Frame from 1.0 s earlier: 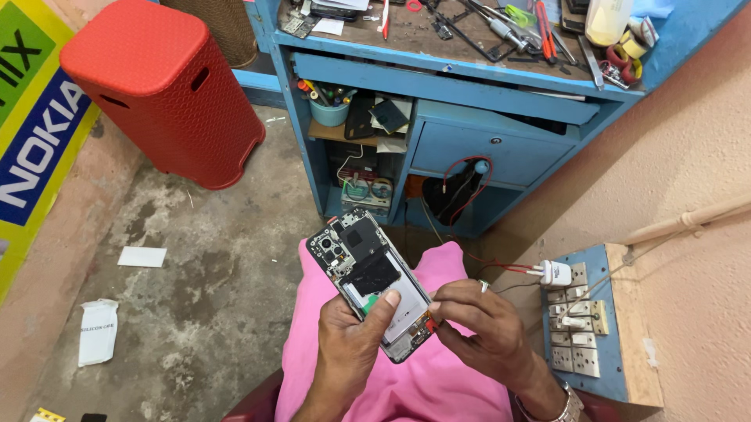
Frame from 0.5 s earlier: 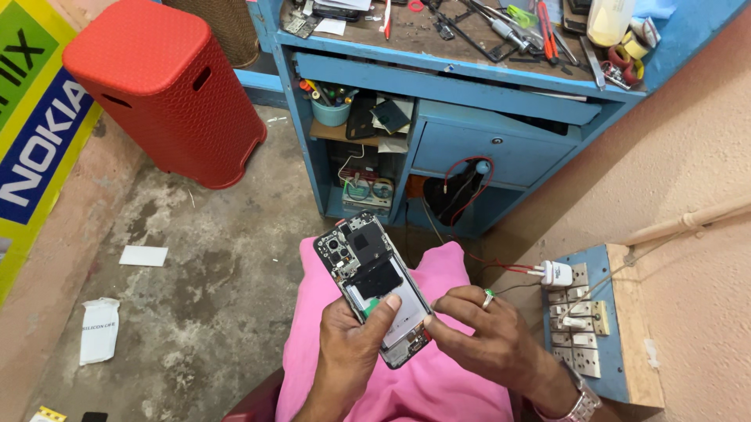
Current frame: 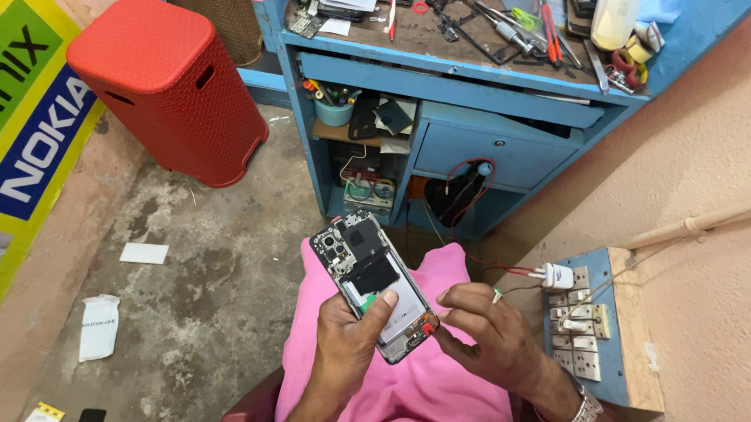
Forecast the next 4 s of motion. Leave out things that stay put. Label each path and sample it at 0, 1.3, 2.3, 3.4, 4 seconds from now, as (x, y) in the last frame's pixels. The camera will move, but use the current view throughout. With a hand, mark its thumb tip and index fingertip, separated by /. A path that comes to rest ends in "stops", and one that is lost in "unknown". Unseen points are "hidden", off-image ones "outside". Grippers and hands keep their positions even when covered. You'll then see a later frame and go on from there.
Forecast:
right hand: (431, 328)/(443, 312) (444, 308)/(426, 301) (433, 313)/(418, 310) (437, 320)/(422, 308) (427, 328)/(420, 312)

